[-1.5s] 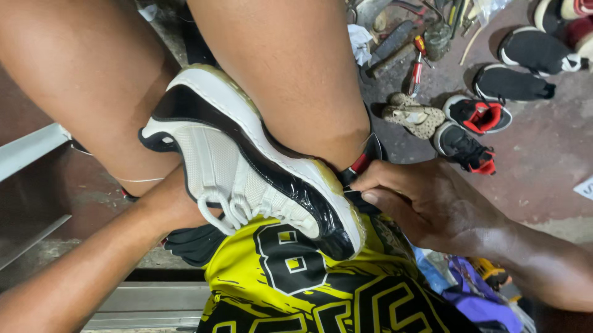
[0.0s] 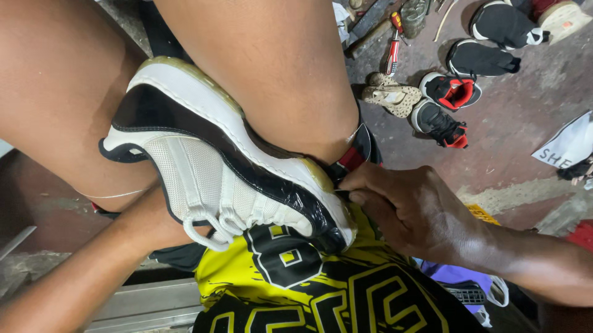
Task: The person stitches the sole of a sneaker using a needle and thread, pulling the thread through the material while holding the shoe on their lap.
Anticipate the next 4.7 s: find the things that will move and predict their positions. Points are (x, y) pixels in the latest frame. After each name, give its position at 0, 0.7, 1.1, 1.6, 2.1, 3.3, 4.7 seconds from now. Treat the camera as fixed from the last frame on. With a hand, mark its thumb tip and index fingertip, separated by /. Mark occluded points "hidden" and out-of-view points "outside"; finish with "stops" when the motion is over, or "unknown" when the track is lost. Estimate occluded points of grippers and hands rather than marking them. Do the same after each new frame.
white and black sneaker: (227, 162) (231, 158) (243, 168) (245, 166) (241, 166) (239, 170) (269, 172)
white stitching thread: (119, 194) (130, 187) (131, 195) (141, 192) (136, 194) (366, 184) (354, 217)
stitching awl needle: (341, 190) (350, 188) (367, 180) (387, 171) (381, 167) hidden hidden
left hand: (235, 214)/(243, 171) (234, 214)/(243, 176) (229, 217)/(237, 182) (226, 218)/(228, 188) (226, 216)/(230, 183) (138, 211)/(141, 193) (346, 228)/(350, 215)
right hand: (358, 196)/(348, 185) (362, 193)/(352, 176) (361, 197)/(358, 189) (361, 193)/(396, 179) (356, 196)/(398, 171) (383, 191)/(388, 182) (365, 206)/(352, 187)

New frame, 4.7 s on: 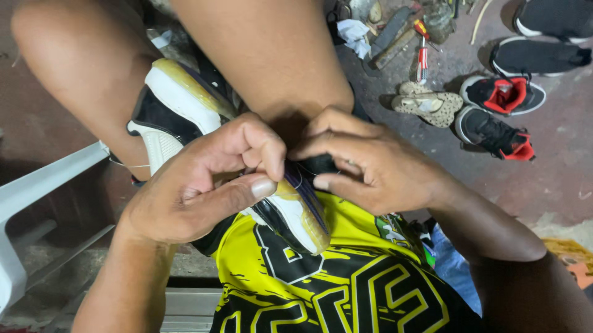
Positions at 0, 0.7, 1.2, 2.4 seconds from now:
white and black sneaker: (211, 134) (185, 147) (176, 142) (189, 137)
white stitching thread: (295, 183) (297, 200) (295, 171) (308, 192)
stitching awl needle: hidden (326, 202) (349, 188) (350, 171)
left hand: (271, 184)/(276, 172) (272, 182)/(297, 146) (262, 175)/(284, 148) (289, 170)/(299, 153)
right hand: (319, 180)/(306, 161) (350, 217)/(350, 213) (312, 204)/(318, 194) (317, 182)/(312, 168)

